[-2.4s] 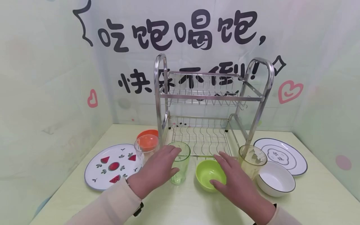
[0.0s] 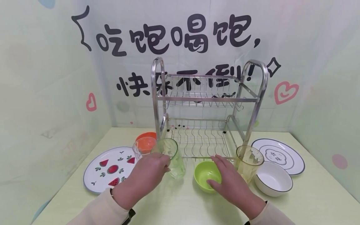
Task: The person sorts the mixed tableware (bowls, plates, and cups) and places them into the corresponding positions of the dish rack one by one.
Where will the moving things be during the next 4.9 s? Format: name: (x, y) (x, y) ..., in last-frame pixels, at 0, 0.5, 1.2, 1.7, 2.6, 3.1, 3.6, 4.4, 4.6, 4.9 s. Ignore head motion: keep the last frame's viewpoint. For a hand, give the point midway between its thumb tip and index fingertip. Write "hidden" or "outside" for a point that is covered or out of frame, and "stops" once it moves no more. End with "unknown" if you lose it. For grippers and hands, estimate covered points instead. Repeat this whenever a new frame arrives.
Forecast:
translucent green cup: (172, 158) (174, 155) (180, 153) (183, 153) (193, 152) (195, 151) (196, 151) (197, 146) stops
left hand: (163, 170) (163, 167) (163, 160) (165, 158) (170, 158) (173, 159) (175, 158) (172, 152) (168, 149) (159, 142)
right hand: (205, 168) (205, 165) (203, 159) (201, 155) (199, 151) (200, 148) (200, 146) (199, 140) stops

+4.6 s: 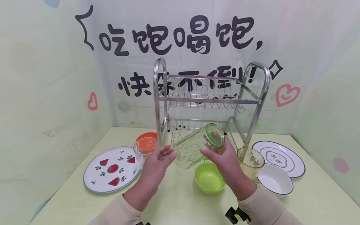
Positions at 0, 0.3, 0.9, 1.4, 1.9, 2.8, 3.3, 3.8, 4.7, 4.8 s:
translucent green cup: (198, 146) (197, 145) (197, 143) (198, 139) (196, 137) (187, 136) (182, 138) (180, 139) stops
left hand: (168, 149) (160, 142) (148, 123) (150, 116) (157, 112) (159, 111) (159, 112) stops
right hand: (200, 140) (200, 140) (196, 137) (197, 133) (194, 130) (183, 129) (178, 130) (175, 131) (172, 131) (172, 131)

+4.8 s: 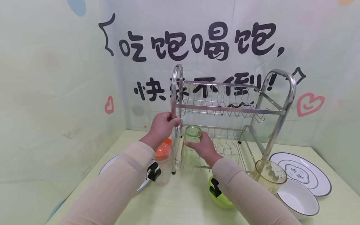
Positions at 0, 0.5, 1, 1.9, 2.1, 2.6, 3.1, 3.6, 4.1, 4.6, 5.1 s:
translucent green cup: (192, 145) (191, 144) (191, 144) (191, 143) (190, 144) (191, 142) (191, 141) (191, 139) (191, 138) (191, 136) (191, 133)

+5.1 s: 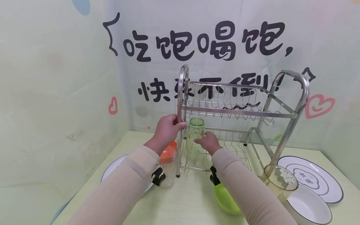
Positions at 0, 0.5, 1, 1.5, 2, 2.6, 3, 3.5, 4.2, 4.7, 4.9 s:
right hand: (194, 137) (191, 136) (190, 135) (191, 134) (192, 133) (196, 130) (195, 130) unknown

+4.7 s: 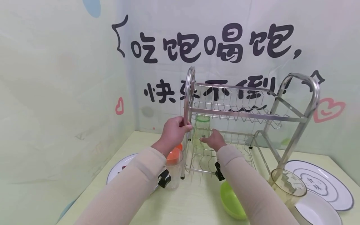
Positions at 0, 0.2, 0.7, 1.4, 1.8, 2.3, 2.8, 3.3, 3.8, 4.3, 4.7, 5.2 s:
left hand: (186, 127) (187, 127) (186, 125) (184, 131) (179, 135) (174, 141) (173, 147) (176, 153) (176, 161) (173, 169) (171, 171) (170, 173)
right hand: (202, 134) (204, 134) (207, 136) (207, 140) (207, 143) (205, 150) (207, 159) (214, 165) (220, 174) (224, 180) (225, 183) (225, 186)

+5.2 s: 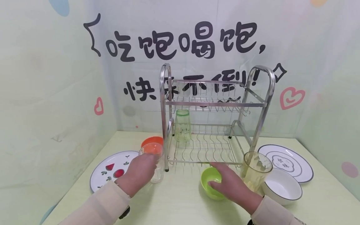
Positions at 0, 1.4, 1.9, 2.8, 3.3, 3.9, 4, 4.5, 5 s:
clear colorless cup: (153, 163) (154, 163) (163, 164) (175, 159) (183, 154) (190, 148) stops
left hand: (152, 167) (149, 168) (152, 168) (155, 160) (162, 156) (167, 151) (167, 151) (169, 153) (170, 155)
right hand: (204, 173) (204, 170) (204, 166) (198, 161) (199, 154) (193, 150) (194, 148) (196, 146) (197, 145)

